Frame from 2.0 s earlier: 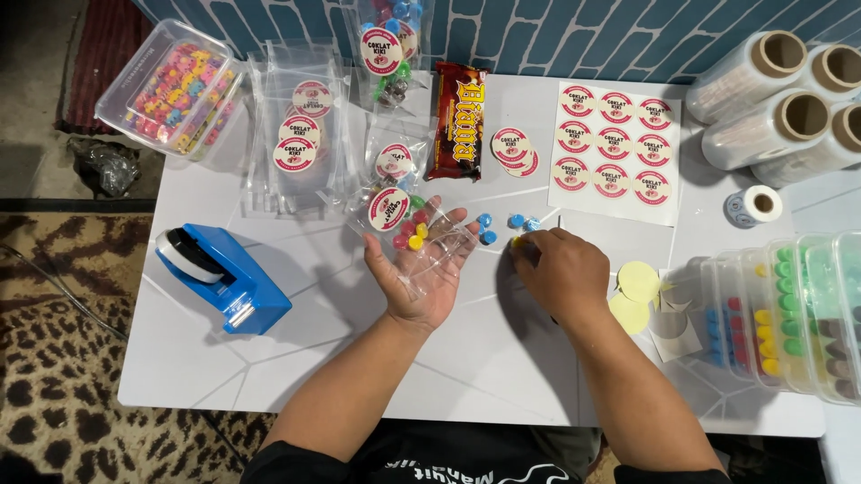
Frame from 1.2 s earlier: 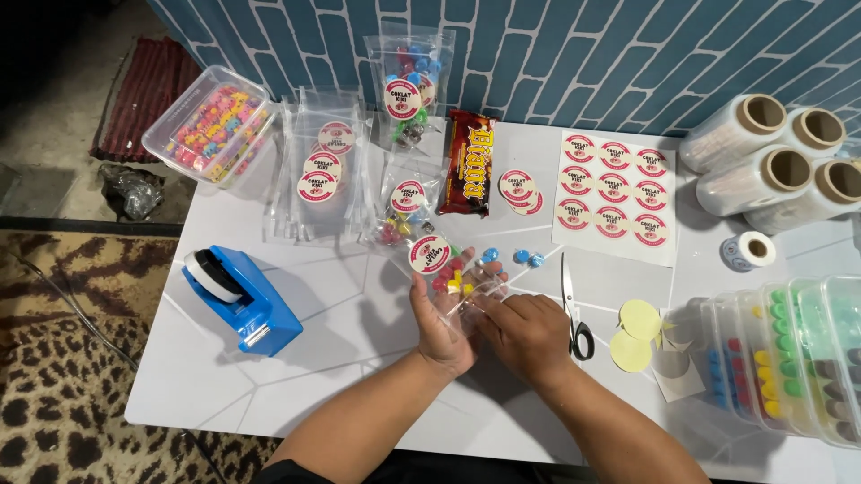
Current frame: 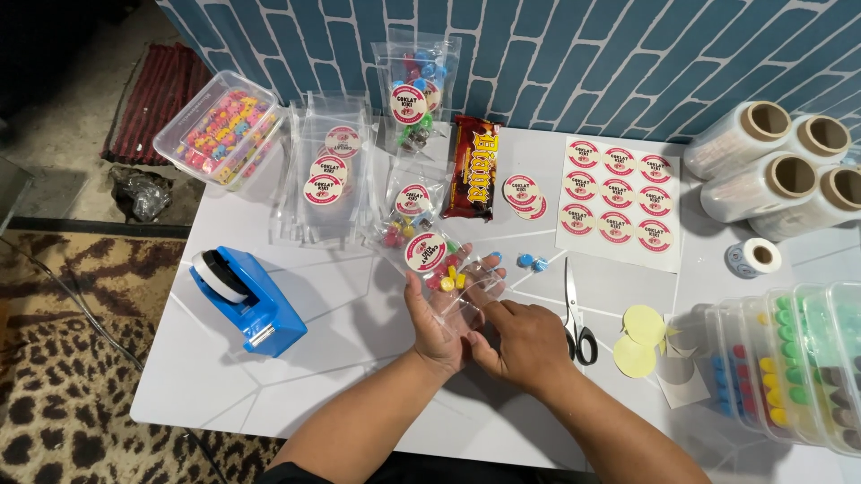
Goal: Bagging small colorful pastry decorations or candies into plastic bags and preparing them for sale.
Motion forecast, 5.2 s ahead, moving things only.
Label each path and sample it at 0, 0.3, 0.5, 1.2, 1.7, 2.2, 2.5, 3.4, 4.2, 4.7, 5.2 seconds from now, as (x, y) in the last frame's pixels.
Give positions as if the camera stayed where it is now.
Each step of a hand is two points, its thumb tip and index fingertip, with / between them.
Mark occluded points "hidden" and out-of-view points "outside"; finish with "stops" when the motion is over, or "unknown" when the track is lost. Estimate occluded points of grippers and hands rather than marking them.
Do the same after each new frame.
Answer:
clear plastic candy bag with round label: (445, 276) (442, 275) (445, 274) (412, 260) (420, 263) (419, 264) (438, 273) (433, 266) (446, 271) stops
yellow wrapped candy: (460, 281) (458, 278) (464, 278) (433, 262) (440, 266) (439, 266) (459, 278) (452, 273) (465, 283) stops
blue wrapped candy: (498, 274) (498, 274) (498, 274) (498, 274) (495, 273) (496, 298) (466, 305) (438, 285) stops
left hand: (404, 274)/(469, 247) (401, 271)/(466, 245) (401, 272)/(467, 245) (369, 262)/(426, 229) (376, 262)/(433, 233) (376, 264)/(432, 233) (398, 274)/(456, 244) (396, 263)/(456, 239) (409, 267)/(474, 249) (420, 273)/(479, 252) (419, 272)/(477, 250)
right hand: (464, 333)/(481, 318) (465, 344)/(474, 301) (464, 338)/(484, 299) (536, 272)/(539, 264) (499, 283)/(513, 272) (495, 306)/(499, 291) (471, 316)/(475, 297) (494, 326)/(472, 299) (480, 340)/(459, 309) (482, 344)/(456, 313) (483, 337)/(487, 339)

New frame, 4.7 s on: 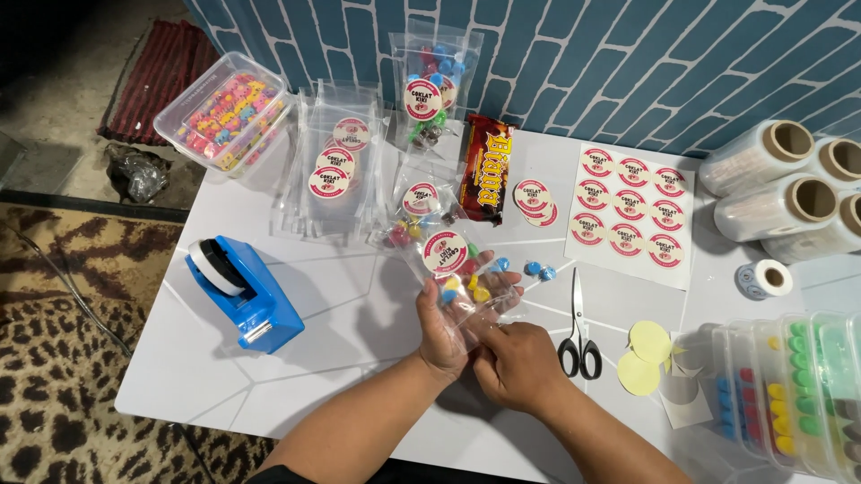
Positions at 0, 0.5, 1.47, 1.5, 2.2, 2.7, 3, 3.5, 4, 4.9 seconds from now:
left hand: (429, 278)/(490, 259) (428, 276)/(488, 257) (440, 283)/(501, 266) (439, 282)/(501, 266) (441, 282)/(500, 265) (442, 288)/(499, 265) (440, 285)/(493, 260) (442, 288)/(503, 267) (445, 288)/(500, 266) (434, 285)/(491, 260)
right hand: (487, 353)/(462, 319) (489, 346)/(493, 348) (481, 350)/(476, 289) (480, 350)/(475, 289) (485, 353)/(473, 308) (478, 356)/(480, 338) stops

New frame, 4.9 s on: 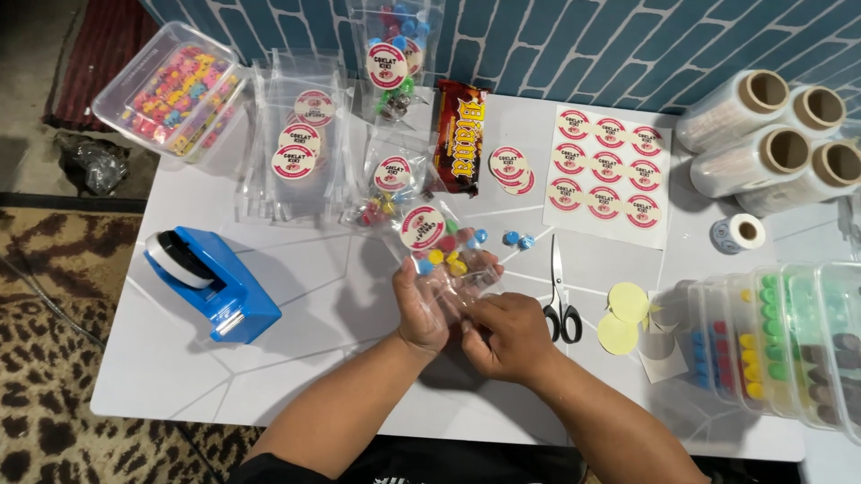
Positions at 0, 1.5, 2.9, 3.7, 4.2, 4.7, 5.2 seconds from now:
clear plastic candy bag with round label: (441, 255) (410, 247) (427, 255) (426, 254) (431, 254) (393, 242) (402, 243)
yellow wrapped candy: (457, 266) (429, 251) (447, 262) (446, 260) (451, 262) (413, 242) (421, 246)
blue wrapped candy: (424, 266) (397, 257) (417, 267) (414, 263) (419, 265) (381, 252) (390, 254)
blue wrapped candy: (526, 242) (471, 297) (435, 275) (433, 271) (436, 270) (401, 252) (408, 255)
left hand: (409, 263)/(467, 234) (371, 249)/(427, 220) (403, 257)/(449, 227) (397, 254)/(449, 228) (403, 255)/(458, 231) (357, 241)/(407, 210) (366, 243)/(412, 217)
right hand: (467, 327)/(457, 313) (469, 305)/(471, 284) (462, 313)/(451, 296) (465, 320)/(450, 300) (462, 316)/(458, 308) (541, 250)/(534, 229) (517, 254)/(517, 236)

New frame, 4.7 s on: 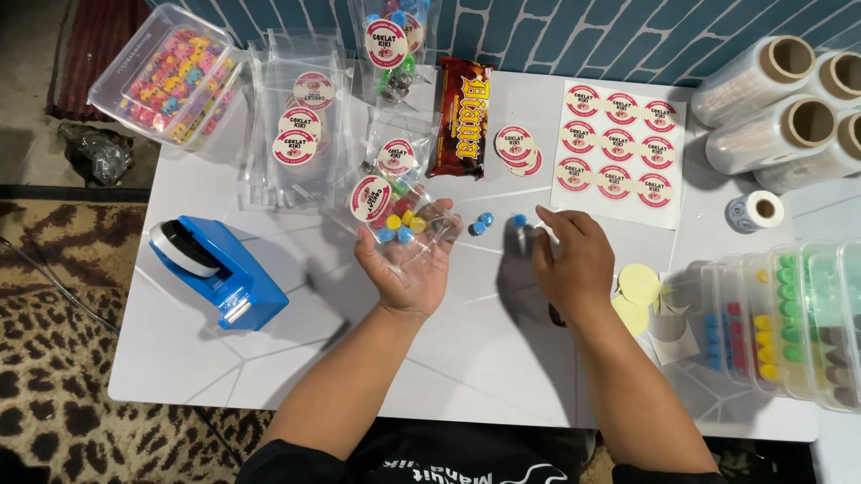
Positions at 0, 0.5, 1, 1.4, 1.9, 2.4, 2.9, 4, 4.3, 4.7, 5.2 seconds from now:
clear plastic candy bag with round label: (397, 225) (406, 226) (407, 228) (432, 243) (426, 236) (426, 234) (424, 233) (403, 222) (389, 221) (400, 222) (424, 230)
yellow wrapped candy: (417, 225) (426, 229) (426, 230) (455, 244) (445, 240) (444, 238) (442, 237) (418, 221) (405, 217) (414, 221) (438, 231)
blue wrapped candy: (385, 235) (394, 238) (395, 238) (428, 255) (414, 246) (413, 246) (409, 242) (389, 234) (377, 230) (385, 234) (409, 240)
blue wrapped candy: (405, 235) (412, 238) (414, 239) (443, 255) (433, 249) (432, 249) (429, 246) (407, 233) (395, 228) (405, 233) (427, 240)
blue wrapped candy: (518, 221) (520, 221) (487, 268) (462, 268) (452, 255) (447, 253) (445, 253) (422, 237) (411, 231) (420, 236) (442, 245)
blue wrapped candy: (486, 219) (486, 219) (486, 219) (486, 219) (486, 219) (486, 219) (486, 219) (486, 219) (486, 219) (491, 225) (512, 227)
left hand: (361, 225)/(410, 192) (370, 227)/(416, 199) (371, 230)/(421, 198) (408, 248)/(458, 214) (396, 240)/(448, 209) (394, 238)/(450, 205) (390, 238)/(447, 205) (365, 228)/(422, 193) (353, 221)/(403, 192) (365, 222)/(414, 196) (393, 224)/(439, 206)
right hand: (549, 230)/(542, 209) (524, 235)/(524, 216) (480, 273)/(485, 255) (469, 274)/(477, 277) (465, 279)/(468, 266) (461, 283)/(462, 274) (465, 284)/(460, 270) (501, 269)/(488, 255) (513, 240)/(500, 208) (509, 242)/(500, 221) (525, 240)/(517, 221)

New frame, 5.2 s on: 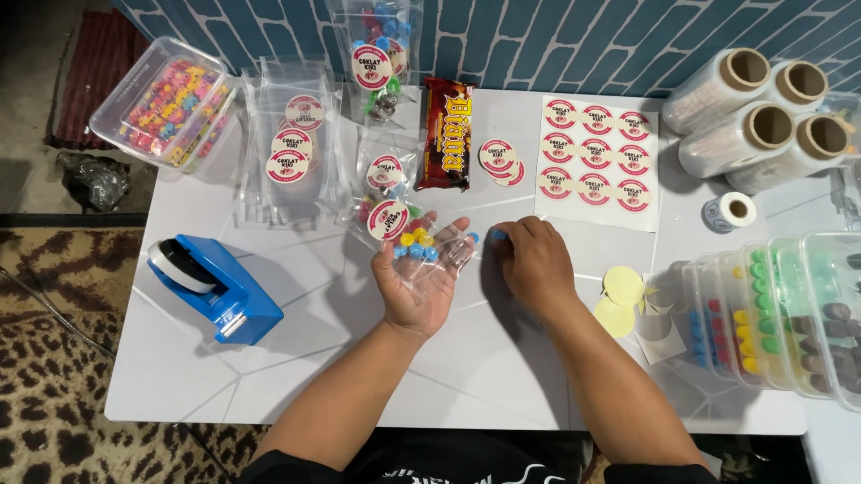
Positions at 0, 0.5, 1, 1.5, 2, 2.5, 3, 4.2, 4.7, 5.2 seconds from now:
clear plastic candy bag with round label: (413, 241) (416, 262) (409, 271) (394, 257) stops
yellow wrapped candy: (426, 241) (430, 263) (428, 272) hidden hidden hidden hidden hidden hidden hidden
blue wrapped candy: (400, 251) (402, 272) (397, 284) stops
blue wrapped candy: (416, 250) (416, 267) (417, 286) hidden hidden hidden hidden hidden hidden hidden
blue wrapped candy: (430, 254) (434, 280) (431, 289) hidden hidden hidden hidden hidden hidden hidden
blue wrapped candy: (498, 235) (518, 239) (503, 251) (495, 259) (487, 257) (490, 262) (492, 266) (500, 277) hidden hidden
left hand: (382, 236)/(427, 217) (424, 271)/(416, 258) (414, 293)/(390, 257) (485, 263)/(484, 256) (476, 256)/(482, 244) (487, 270)/(492, 250) (487, 269)/(499, 254) (497, 281)/(508, 263) (499, 285)/(499, 270) (500, 288)/(507, 273)
right hand: (512, 248)/(503, 230) (511, 242)/(516, 231) (494, 253)/(502, 243) (491, 264)/(491, 249) (496, 264)/(488, 248) (490, 276)/(495, 263) (499, 270)/(497, 278) (492, 274)/(498, 288) (489, 280)/(491, 293) (490, 288)/(498, 299)

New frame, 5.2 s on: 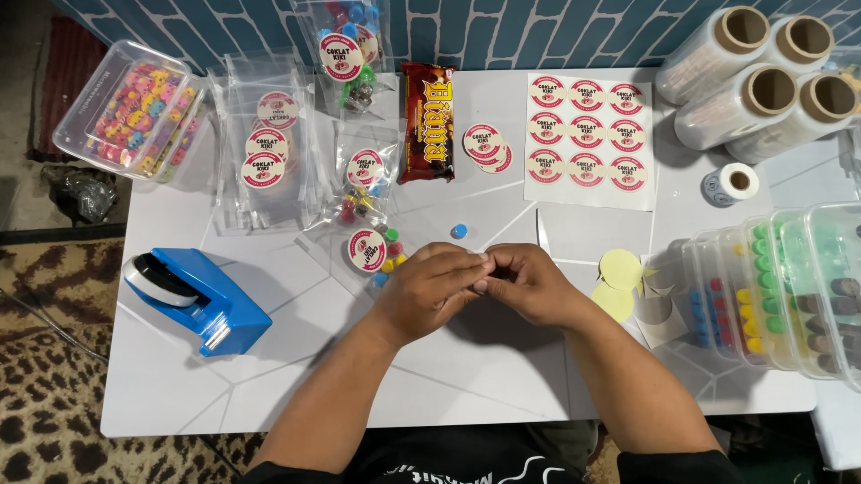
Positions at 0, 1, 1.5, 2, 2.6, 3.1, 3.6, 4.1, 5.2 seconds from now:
blue wrapped candy: hidden hidden hidden (461, 270) (470, 276) (469, 272) (474, 286) (476, 284) (472, 275)
left hand: (483, 284)/(488, 269) (470, 275)/(473, 262) (469, 271)/(470, 267) (470, 272)/(463, 261) (476, 280)/(479, 262) (480, 280)/(470, 262) (479, 287)/(477, 276) (478, 286)/(482, 272) (472, 280)/(468, 271)
right hand: (474, 283)/(482, 294) (466, 271)/(468, 283) (459, 280)/(460, 287) (494, 259)/(467, 265) (476, 275)/(479, 285) (479, 268)/(475, 281) (477, 289)/(481, 288) (479, 286)/(483, 285) (473, 279)/(471, 278)

